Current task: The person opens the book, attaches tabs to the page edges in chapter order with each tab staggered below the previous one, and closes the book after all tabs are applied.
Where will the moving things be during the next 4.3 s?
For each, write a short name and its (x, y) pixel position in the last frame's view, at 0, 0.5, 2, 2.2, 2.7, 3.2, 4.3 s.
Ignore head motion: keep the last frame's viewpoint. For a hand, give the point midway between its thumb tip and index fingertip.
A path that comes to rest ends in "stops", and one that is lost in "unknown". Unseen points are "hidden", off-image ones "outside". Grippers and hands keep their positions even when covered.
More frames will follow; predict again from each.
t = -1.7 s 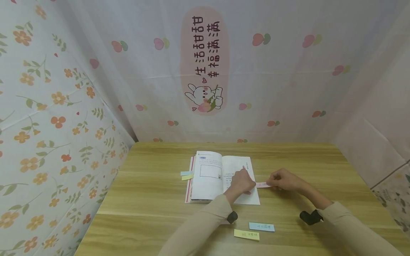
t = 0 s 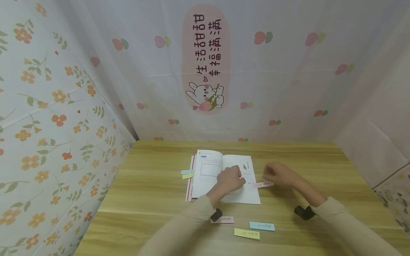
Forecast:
left hand: (244, 179) (222, 187) (205, 194) (204, 192) (203, 192) (203, 190) (211, 177)
right hand: (266, 177) (253, 174) (243, 164) (243, 164) (243, 165) (243, 165) (248, 162)

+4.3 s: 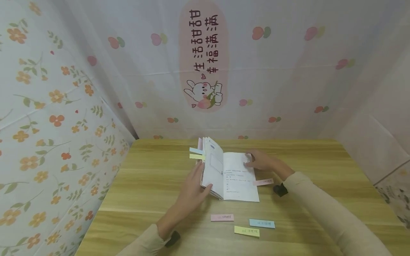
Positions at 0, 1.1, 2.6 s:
white illustrated paperback book: (227, 174) (239, 176) (239, 175)
left hand: (210, 175) (250, 194) (237, 186)
right hand: (247, 159) (263, 155) (241, 184)

